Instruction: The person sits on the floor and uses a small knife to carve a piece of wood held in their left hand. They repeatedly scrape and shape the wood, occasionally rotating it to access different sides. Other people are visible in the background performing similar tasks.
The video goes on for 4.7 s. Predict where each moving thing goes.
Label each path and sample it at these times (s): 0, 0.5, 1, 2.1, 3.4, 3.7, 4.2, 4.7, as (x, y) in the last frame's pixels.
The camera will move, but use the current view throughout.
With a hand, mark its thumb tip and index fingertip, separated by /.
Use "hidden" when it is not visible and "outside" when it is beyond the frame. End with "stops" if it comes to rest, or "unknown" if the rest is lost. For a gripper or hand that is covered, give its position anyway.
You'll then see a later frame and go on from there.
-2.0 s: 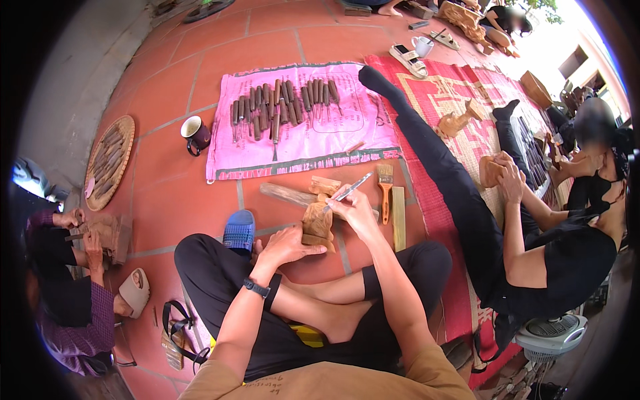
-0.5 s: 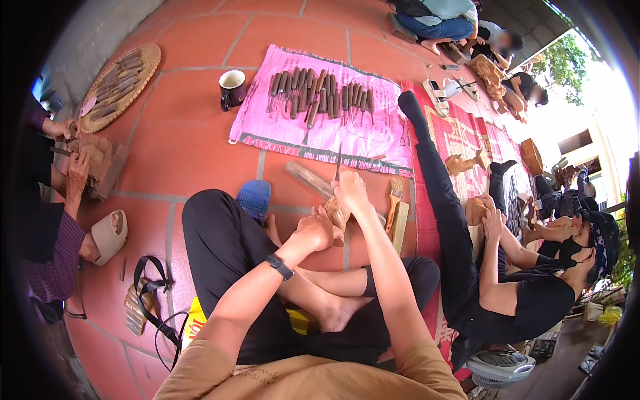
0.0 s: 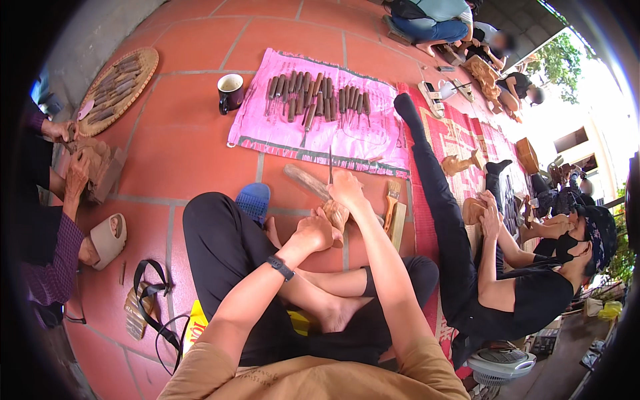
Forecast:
carved wooden figurine: (336, 215) (328, 223) (329, 215) (322, 218) (334, 218) stops
thin metal carving knife: (331, 170) (340, 180) (351, 191) (331, 186) (346, 186) (339, 187) (335, 173) (335, 179)
left hand: (340, 238)/(319, 209) (335, 233)/(316, 211) (327, 237)/(316, 196) (320, 236)/(305, 218) (341, 236)/(315, 221) (334, 244)/(318, 222) (332, 232)/(320, 229) (337, 233)/(320, 229)
right hand: (329, 186)/(334, 183) (328, 186)/(329, 182) (338, 202)/(344, 197) (327, 198)/(332, 196) (337, 201)/(341, 196) (334, 199)/(337, 198) (335, 188)/(339, 187) (330, 193)/(333, 190)

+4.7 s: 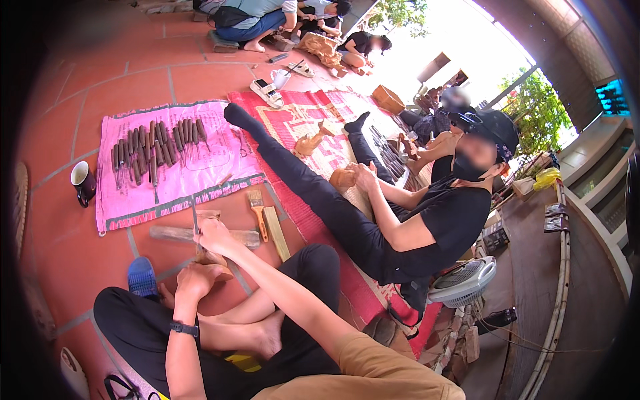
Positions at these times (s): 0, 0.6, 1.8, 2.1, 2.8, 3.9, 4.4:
thin metal carving knife: (196, 219) (200, 210) (213, 211) (218, 214) (220, 219) (232, 213) (235, 214)
right hand: (198, 234)/(199, 230) (200, 224)/(203, 221) (208, 224)/(208, 219) (212, 231)/(211, 228) (215, 238)/(214, 234) (222, 221)/(223, 220) (225, 222)/(227, 220)

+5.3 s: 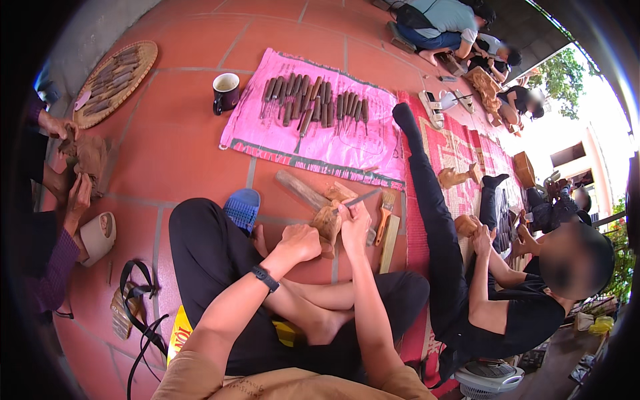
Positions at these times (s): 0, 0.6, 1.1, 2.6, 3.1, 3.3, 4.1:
thin metal carving knife: (359, 199) (357, 196) (355, 190) (349, 184) (348, 184) (351, 187) (352, 192)
right hand: (341, 208)/(343, 205) (343, 200)/(346, 200) (342, 197)/(345, 197) (340, 195)/(345, 191) (338, 196)/(344, 193) (337, 195)/(343, 192) (340, 200)/(346, 195)

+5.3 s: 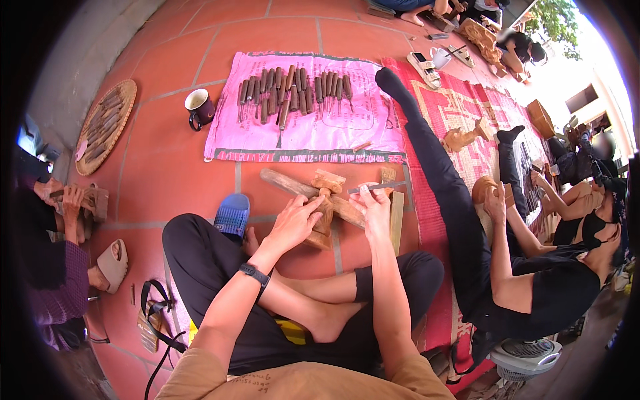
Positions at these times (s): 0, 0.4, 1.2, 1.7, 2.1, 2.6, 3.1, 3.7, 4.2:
thin metal carving knife: (376, 187) (353, 180) (344, 173) (340, 173) (345, 174) (344, 173) (346, 172) (355, 171) (355, 169)
left hand: (318, 216)/(321, 199) (330, 230)/(308, 213) (335, 229)/(308, 213) (334, 229)/(309, 213) (336, 229)/(310, 211) (335, 229)/(309, 212) (337, 229)/(311, 212) (345, 225)/(321, 207) (344, 223)/(319, 205)
right hand: (362, 187)/(361, 186) (336, 189)/(335, 188) (336, 185)/(337, 185) (334, 185)/(335, 186) (337, 183)/(340, 185) (335, 185)/(338, 188) (337, 182)/(340, 186) (344, 177)/(348, 187) (345, 177)/(347, 185)

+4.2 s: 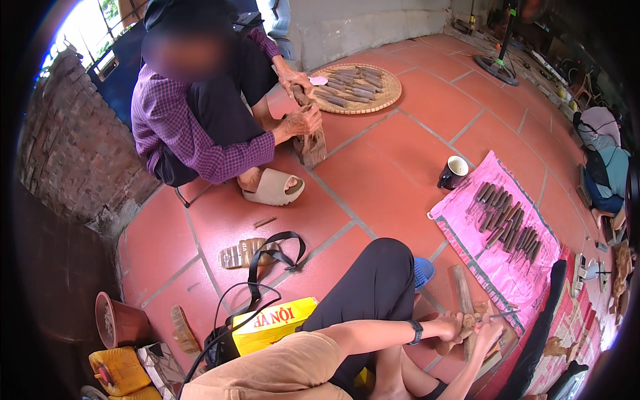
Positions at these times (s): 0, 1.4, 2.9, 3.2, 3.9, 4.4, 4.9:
thin metal carving knife: (497, 316) (495, 323) (496, 337) (492, 331) (492, 325) (490, 329) (487, 339)
left hand: (460, 343)/(456, 317) (459, 343)/(456, 317) (456, 343)/(450, 314) (449, 348)/(452, 310) (445, 347)/(444, 314) (445, 348)/(444, 313) (457, 338)/(459, 297)
right hand: (488, 315)/(483, 321) (487, 319)/(482, 323) (484, 326)/(484, 330) (482, 323)/(483, 327) (480, 319)/(481, 322) (479, 321)/(481, 324) (481, 330)/(480, 332)

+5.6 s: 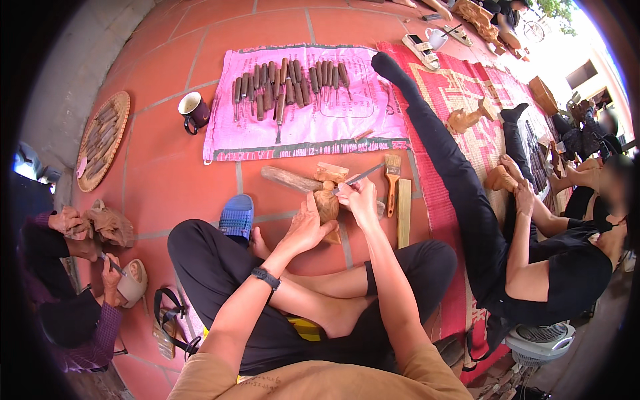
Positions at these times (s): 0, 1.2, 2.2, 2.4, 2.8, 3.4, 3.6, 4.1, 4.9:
thin metal carving knife: (359, 177) (351, 177) (370, 184) (357, 185) (361, 183) (359, 175) (355, 181) (357, 183) (336, 190)
left hand: (335, 225)/(308, 191) (334, 225)/(307, 190) (311, 236)/(300, 204) (319, 236)/(305, 202) (327, 226)/(307, 195) (326, 223)/(309, 196) (322, 221)/(313, 197) (291, 192)/(294, 183) (266, 175)/(266, 168)
right hand: (341, 183)/(343, 186) (338, 185)/(342, 186) (350, 195)/(352, 192) (340, 198)/(340, 196) (342, 199)/(341, 194) (343, 189)/(343, 186) (342, 194)/(341, 191) (337, 194)/(339, 192) (321, 203)/(324, 201)

